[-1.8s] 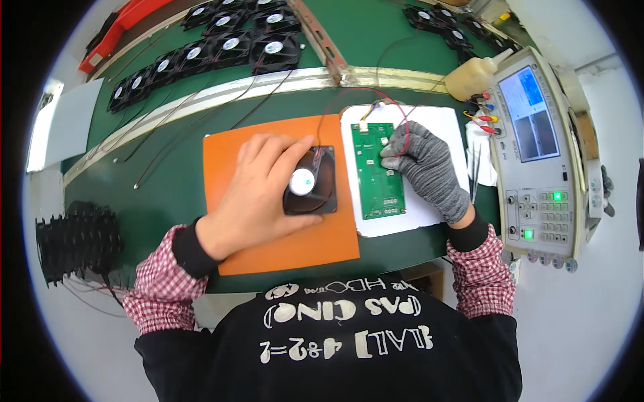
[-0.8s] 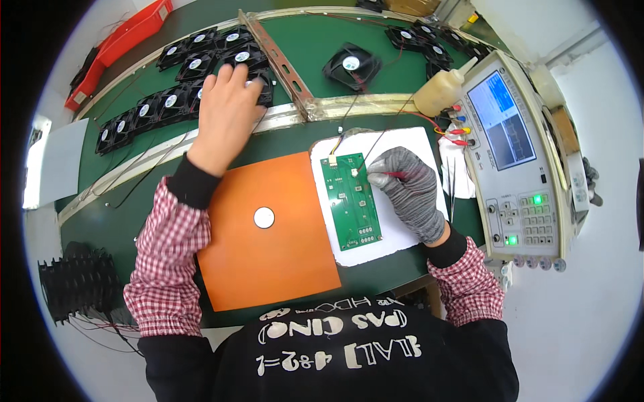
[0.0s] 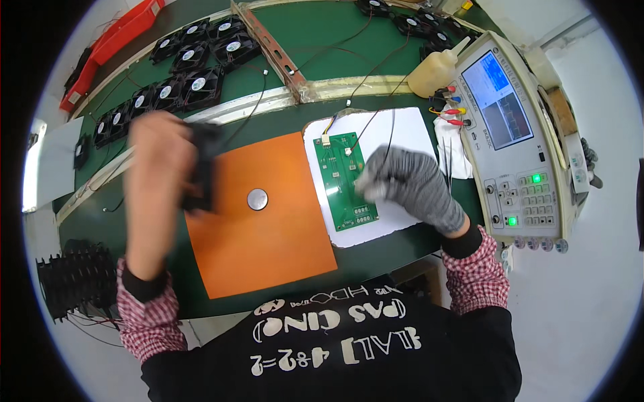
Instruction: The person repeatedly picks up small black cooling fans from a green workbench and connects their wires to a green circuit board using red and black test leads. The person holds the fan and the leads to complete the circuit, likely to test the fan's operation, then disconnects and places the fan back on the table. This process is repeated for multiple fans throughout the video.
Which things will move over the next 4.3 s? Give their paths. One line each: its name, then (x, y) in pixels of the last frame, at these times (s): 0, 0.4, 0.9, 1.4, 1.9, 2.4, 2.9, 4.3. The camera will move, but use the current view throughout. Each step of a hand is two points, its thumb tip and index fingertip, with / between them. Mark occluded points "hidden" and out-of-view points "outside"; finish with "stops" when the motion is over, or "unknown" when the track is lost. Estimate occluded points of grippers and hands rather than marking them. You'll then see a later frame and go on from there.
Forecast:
black cooling fan: (199, 167) (267, 207) (211, 366) (225, 306) (326, 4) stops
black cooling fan: (236, 50) (236, 50) (236, 50) (236, 50) (226, 47) (187, 80) (271, 196) (255, 265)
left hand: (177, 152)/(174, 135) (280, 242)/(268, 165) (159, 348)/(241, 327) (240, 350)/(250, 246) (241, 58)/(228, 52) (199, 152)/(189, 138) (269, 215)/(254, 175) (266, 249)/(214, 179)
right hand: (362, 201)/(359, 190) (350, 174)/(344, 167) (363, 145)/(354, 136) (370, 137)/(356, 110) (369, 141)/(370, 126) (347, 290)/(337, 280) (351, 166)/(340, 146) (345, 177)/(346, 172)

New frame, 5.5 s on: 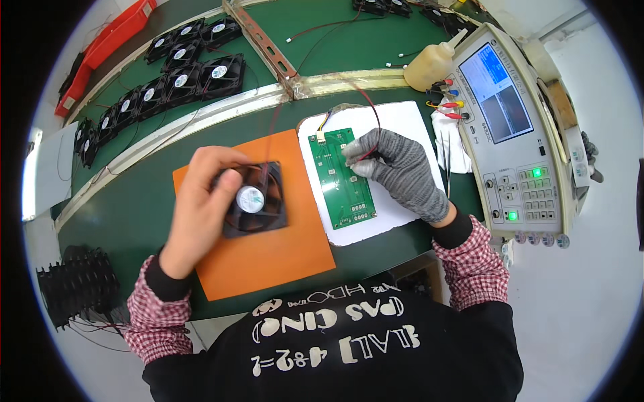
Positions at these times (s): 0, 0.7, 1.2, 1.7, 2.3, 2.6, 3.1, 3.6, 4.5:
black cooling fan: (252, 199) (237, 368) (215, 332) (390, 2) stops
black cooling fan: (220, 75) (220, 75) (220, 75) (235, 71) (82, 110) (260, 190) (267, 216) (152, 349) (358, 8)
black cooling fan: (183, 82) (183, 82) (183, 82) (183, 82) (183, 82) (183, 82) (183, 82) (183, 82) (232, 74)
left hand: (238, 171)/(238, 155) (245, 349)/(194, 317) (127, 309)/(139, 253) (239, 86)/(234, 36) (89, 95)/(75, 93) (252, 180)/(243, 151) (277, 236)/(261, 174) (100, 275)/(220, 348) (233, 89)/(231, 42)
right hand: (356, 170)/(351, 158) (349, 173)/(346, 165) (347, 170)/(345, 165) (353, 162)/(356, 147) (365, 259)/(359, 254) (351, 166)/(346, 151) (355, 172)/(340, 162) (347, 169)/(344, 167) (343, 165)/(345, 146)

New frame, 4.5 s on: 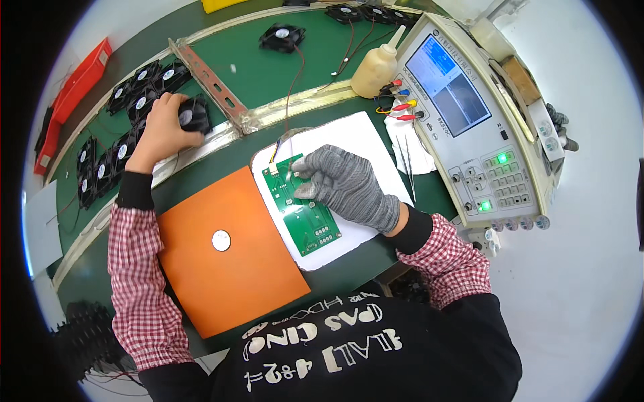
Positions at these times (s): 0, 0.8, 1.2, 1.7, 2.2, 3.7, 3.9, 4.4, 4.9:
black cooling fan: (190, 117) (215, 234) (246, 239) (198, 388) (187, 359) (351, 38) stops
black cooling fan: (184, 118) (184, 118) (184, 118) (184, 118) (184, 118) (223, 236) (227, 235) (226, 289) (157, 401)
left hand: (193, 131)/(183, 85) (200, 218)/(201, 200) (262, 276)/(236, 204) (155, 368)/(167, 344) (171, 339)/(139, 309) (226, 238)/(213, 213) (253, 269)/(221, 196) (233, 299)/(190, 270) (163, 379)/(192, 352)
right hand: (303, 190)/(302, 171) (313, 185)/(302, 172) (317, 191)/(301, 183) (317, 187)/(314, 182) (306, 194)/(302, 189) (309, 193)/(299, 180) (315, 187)/(302, 178) (312, 191)/(303, 184) (312, 194)/(307, 187)

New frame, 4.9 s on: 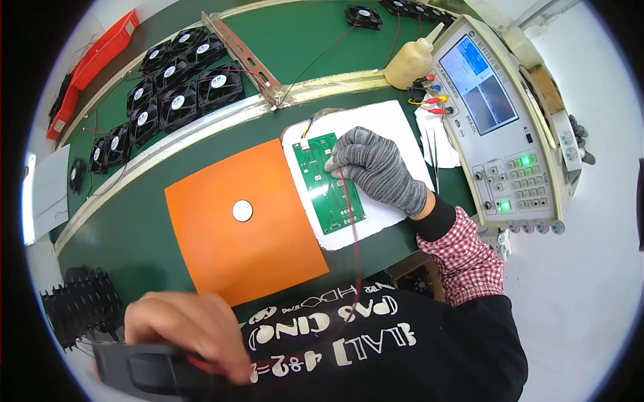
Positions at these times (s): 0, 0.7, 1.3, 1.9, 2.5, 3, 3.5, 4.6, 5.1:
black cooling fan: (156, 372) (330, 7) (330, 7) (330, 7) (330, 7) (330, 7) hidden hidden hidden
black cooling fan: (220, 85) (230, 85) (272, 235) (248, 192) (242, 353) (206, 305) (270, 32) (336, 9) (336, 9)
black cooling fan: (179, 105) (179, 105) (179, 105) (179, 105) (179, 105) (179, 105) (179, 105) (180, 208) (237, 187)
left hand: (164, 349)/(201, 321) (225, 105)/(220, 100) (229, 273)/(224, 267) (246, 218)/(228, 164) (231, 335)/(163, 300) (186, 348)/(237, 328) (252, 87)/(224, 23) (171, 222)/(191, 187) (238, 223)/(221, 178)
right hand: (336, 176)/(332, 167) (310, 101)/(310, 87) (354, 183)/(335, 177) (333, 171)/(335, 163) (333, 176)/(331, 168) (333, 175)/(331, 167) (334, 168)/(337, 161) (363, 161)/(352, 156) (333, 171)/(333, 160)

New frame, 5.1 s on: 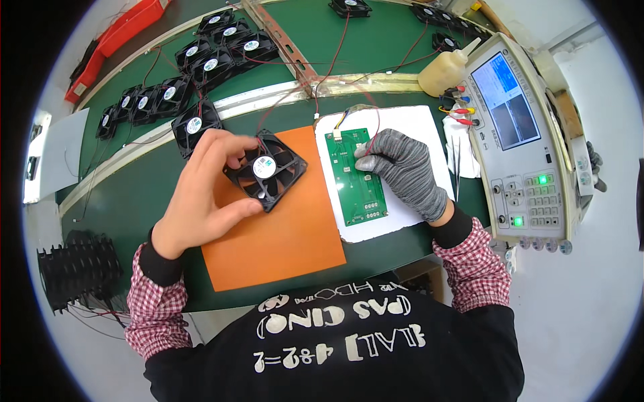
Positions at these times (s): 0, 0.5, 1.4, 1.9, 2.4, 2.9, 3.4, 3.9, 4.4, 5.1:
black cooling fan: (266, 170) (271, 171) (269, 184) (254, 334) (377, 243) (299, 264) (385, 5) stops
black cooling fan: (255, 49) (255, 49) (255, 49) (255, 49) (255, 49) (255, 49) (259, 49) (322, 283) (255, 210) (202, 351)
left hand: (261, 206)/(250, 158) (278, 200)/(265, 132) (277, 211)/(271, 147) (228, 285)/(173, 240) (194, 295)/(264, 319) (152, 285)/(257, 286) (267, 58)/(264, 45) (266, 289)/(271, 291) (223, 220)/(224, 206) (163, 295)/(128, 272)
right hand: (360, 166)/(361, 155) (363, 165)/(368, 158) (359, 171)/(363, 162) (352, 169)/(357, 161) (352, 171)/(356, 160) (353, 170)/(358, 160) (373, 152)/(378, 144) (354, 234)/(323, 217) (367, 164)/(367, 155) (358, 176)/(363, 169)

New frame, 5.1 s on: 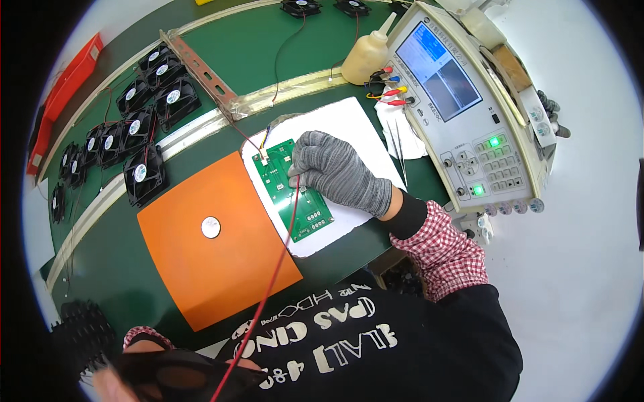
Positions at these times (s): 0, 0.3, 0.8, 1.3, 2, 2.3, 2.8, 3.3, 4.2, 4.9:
black cooling fan: (186, 376) (133, 365) (132, 345) (204, 224) (204, 244) (156, 346) (121, 310) (167, 257) (197, 270) (114, 285)
left hand: (138, 328)/(106, 312) (108, 339)/(203, 374) (106, 305)/(207, 328) (144, 190)/(236, 172) (224, 305)/(198, 196) (130, 322)/(110, 292) (106, 288)/(128, 216) (197, 270)/(164, 191) (223, 300)/(168, 229) (106, 250)/(156, 266)

